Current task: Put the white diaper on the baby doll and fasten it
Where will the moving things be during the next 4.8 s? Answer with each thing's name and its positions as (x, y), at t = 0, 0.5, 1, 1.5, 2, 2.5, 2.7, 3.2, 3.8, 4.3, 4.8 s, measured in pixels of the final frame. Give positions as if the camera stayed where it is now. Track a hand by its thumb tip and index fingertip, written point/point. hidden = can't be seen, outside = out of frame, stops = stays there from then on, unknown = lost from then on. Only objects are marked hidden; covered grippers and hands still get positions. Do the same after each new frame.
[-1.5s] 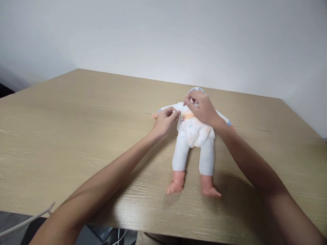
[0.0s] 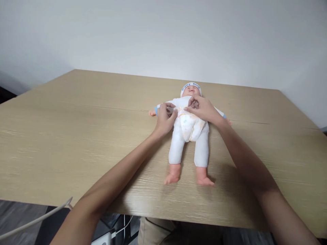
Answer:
left hand: (177, 111)/(175, 109) (184, 150)/(183, 151) (186, 138)/(180, 139) (185, 138)/(183, 138) (185, 139)/(179, 134) (187, 137)/(180, 132) (185, 135)/(176, 130) (188, 137)/(183, 132) (186, 137)/(178, 133) (188, 138)/(183, 136) (187, 138)/(183, 134)
right hand: (186, 108)/(190, 106) (196, 155)/(198, 157) (195, 141)/(195, 141) (193, 149)/(192, 141) (193, 147)/(194, 140) (193, 146)/(192, 139) (191, 148)/(190, 137) (190, 148)/(193, 137) (195, 143)/(201, 133) (196, 144)/(197, 137) (193, 143)/(200, 133)

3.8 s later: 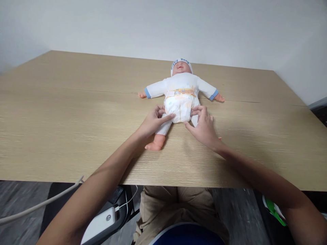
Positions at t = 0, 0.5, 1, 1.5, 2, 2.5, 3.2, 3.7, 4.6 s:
right hand: (187, 122)/(192, 111) (188, 122)/(188, 115) (185, 122)/(191, 112) (189, 115)/(195, 115) (189, 117)/(194, 117) (189, 118)/(192, 116) (189, 118)/(192, 118) stops

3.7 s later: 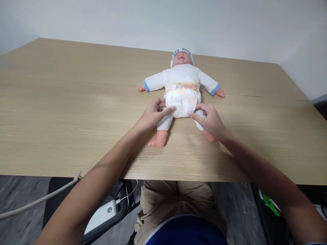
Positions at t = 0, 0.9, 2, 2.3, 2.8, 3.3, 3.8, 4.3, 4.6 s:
left hand: (178, 107)/(171, 105) (176, 105)/(173, 106) (179, 108)/(176, 103) (179, 118)/(176, 102) (178, 112)/(177, 104) (178, 109)/(177, 102) (176, 105)/(174, 104) (172, 101)/(169, 106) (173, 102)/(169, 108)

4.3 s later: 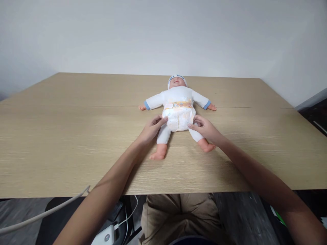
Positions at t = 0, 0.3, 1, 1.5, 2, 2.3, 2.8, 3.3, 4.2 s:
baby doll in white outfit: (178, 111) (178, 111) (178, 111) (179, 113) (179, 113) (178, 113) (191, 139) outside outside
white diaper with orange print: (179, 116) (179, 116) (178, 116) (180, 119) (180, 121) (179, 120) (196, 150) outside outside
left hand: (169, 118)/(168, 122) (171, 119)/(168, 123) (159, 121)/(163, 118) (153, 104)/(149, 101) (155, 106)/(150, 105) (159, 106)/(156, 109) (160, 146)/(156, 140) outside outside
right hand: (188, 125)/(189, 124) (189, 126)/(191, 123) (198, 130)/(194, 117) (201, 106)/(202, 101) (199, 106)/(202, 104) (194, 107)/(197, 110) (208, 128)/(205, 120) unknown

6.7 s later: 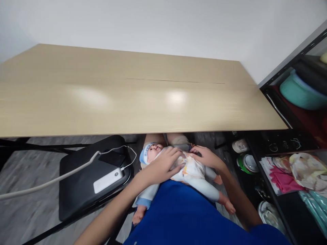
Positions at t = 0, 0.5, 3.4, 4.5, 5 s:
baby doll in white outfit: (180, 170) (180, 170) (169, 175) stops
white diaper with orange print: (191, 170) (192, 170) (189, 150) hidden hidden
left hand: (183, 167)/(182, 161) (187, 163)/(186, 162) (197, 190)/(194, 172) (195, 186)/(194, 173) (194, 184)/(194, 172)
right hand: (190, 155)/(189, 156) (187, 151)/(189, 153) (188, 148)/(187, 151) unknown

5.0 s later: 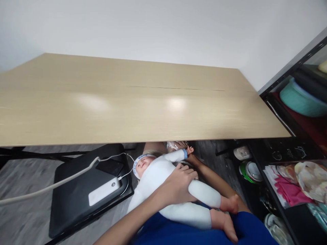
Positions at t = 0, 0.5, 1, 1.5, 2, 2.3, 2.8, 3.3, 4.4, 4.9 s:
baby doll in white outfit: (169, 186) (169, 186) (170, 189) (168, 188) (164, 193) (168, 195) (180, 162) (179, 141) (176, 114) (171, 95)
left hand: (197, 198)/(196, 184) (195, 199)/(195, 184) (202, 204)/(198, 191) (161, 196)/(168, 186) (146, 206)/(141, 191) (142, 208)/(136, 191) (148, 160)/(145, 140) (156, 132)/(155, 119) (156, 103)/(147, 100) (154, 86)/(146, 82)

